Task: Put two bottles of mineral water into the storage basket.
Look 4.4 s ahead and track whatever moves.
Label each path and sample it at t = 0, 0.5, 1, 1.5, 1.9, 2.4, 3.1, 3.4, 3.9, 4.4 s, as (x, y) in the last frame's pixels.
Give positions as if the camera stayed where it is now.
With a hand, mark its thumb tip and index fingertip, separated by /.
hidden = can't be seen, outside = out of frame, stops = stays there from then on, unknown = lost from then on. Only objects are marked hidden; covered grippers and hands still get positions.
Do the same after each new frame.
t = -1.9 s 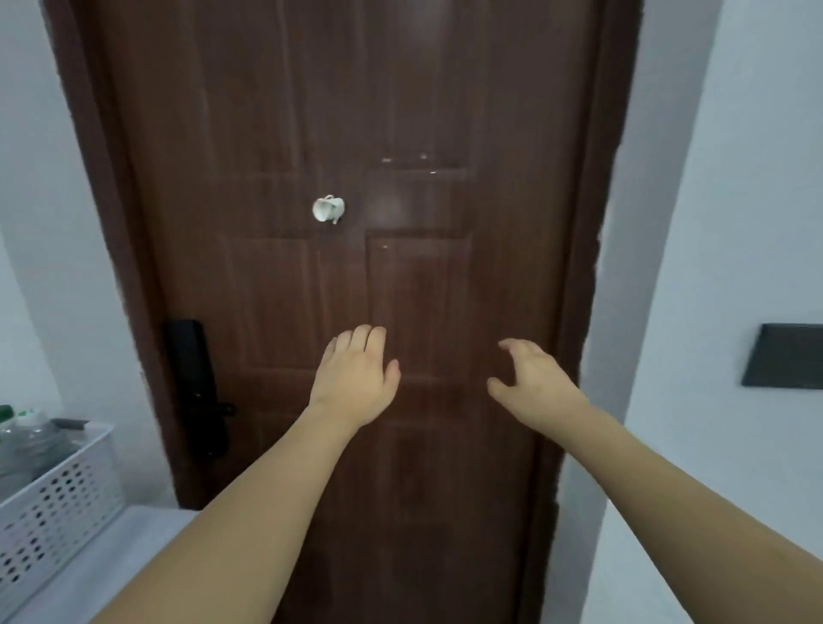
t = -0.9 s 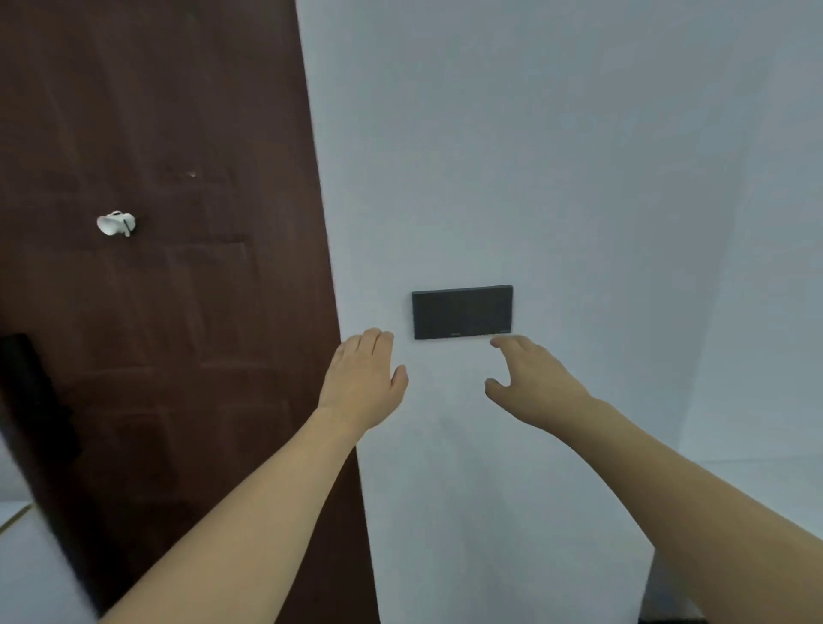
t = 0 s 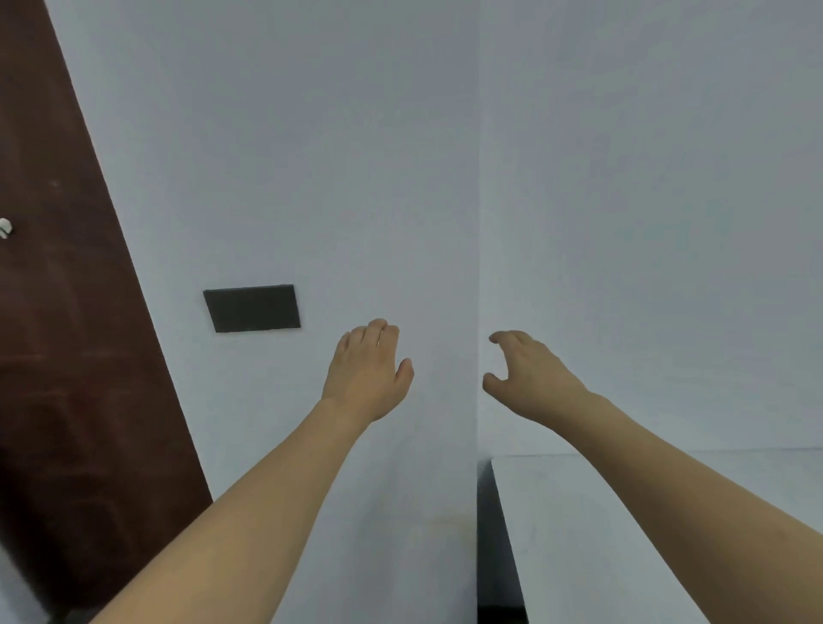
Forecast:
left hand: (404, 357)/(390, 331) (562, 361)/(537, 336) (755, 366)/(714, 340) outside outside outside outside outside outside outside
right hand: (487, 369)/(494, 330) (658, 369)/(651, 332) outside outside outside outside outside outside outside outside

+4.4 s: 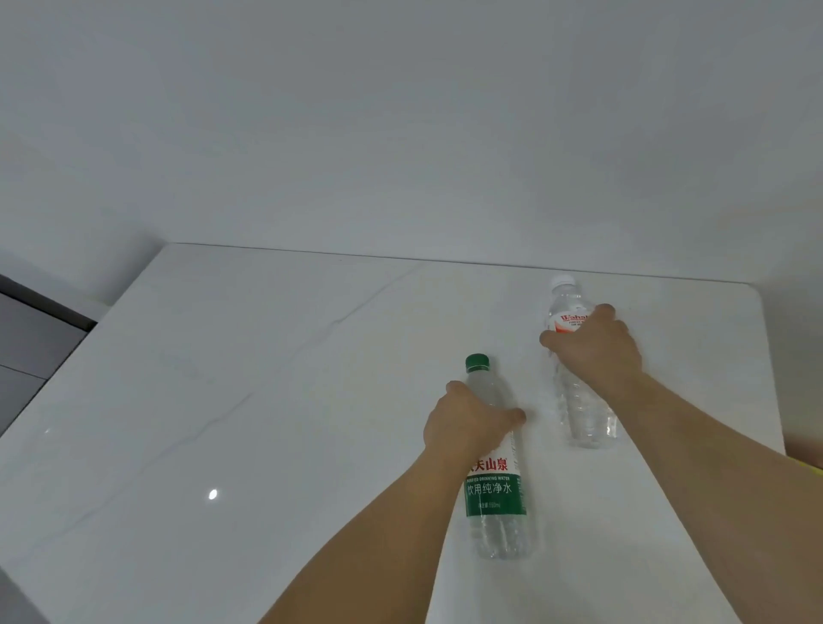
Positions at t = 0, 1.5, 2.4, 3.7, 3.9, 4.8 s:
green-capped water bottle with green label: (492, 461) hidden outside outside outside outside
white-capped clear water bottle with red and white label: (580, 364) hidden outside outside outside outside

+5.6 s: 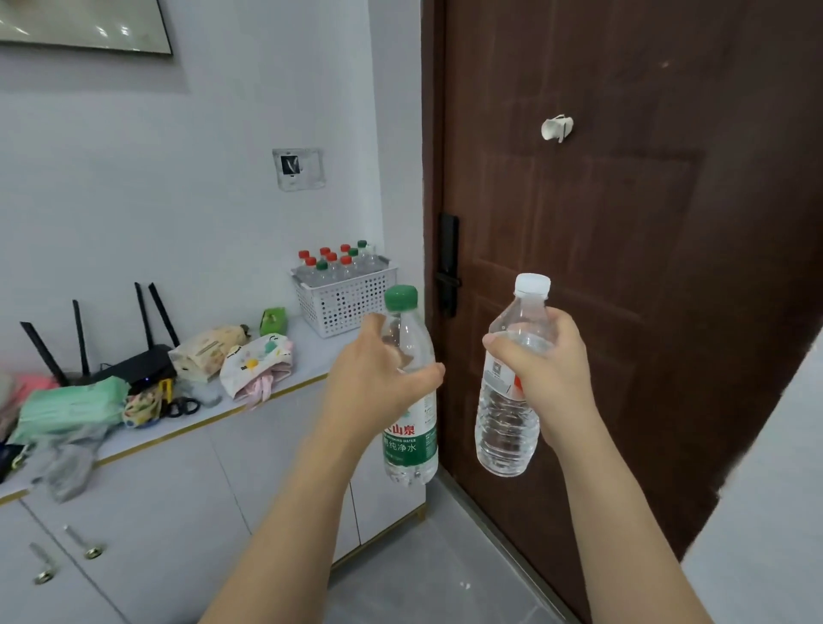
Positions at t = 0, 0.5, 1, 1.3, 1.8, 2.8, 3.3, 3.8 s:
green-capped water bottle with green label: (408, 387) (403, 293) (358, 257) (334, 221) (343, 211) (366, 265) (366, 274) (366, 274)
white-capped clear water bottle with red and white label: (517, 377) (472, 287) (418, 254) (395, 227) (389, 229) (383, 258) (383, 265) (383, 267)
left hand: (445, 366)/(397, 319) (427, 280)/(399, 253) (371, 247)/(353, 232) (344, 209)/(327, 201) (350, 199)/(332, 194) (377, 262)/(361, 262) (369, 265)/(364, 260) (368, 264)/(364, 259)
right hand: (487, 335)/(524, 306) (453, 262)/(477, 245) (405, 235)/(425, 224) (386, 206)/(406, 201) (382, 212)/(398, 208) (375, 249)/(380, 247) (378, 256)/(379, 257) (377, 258)/(378, 258)

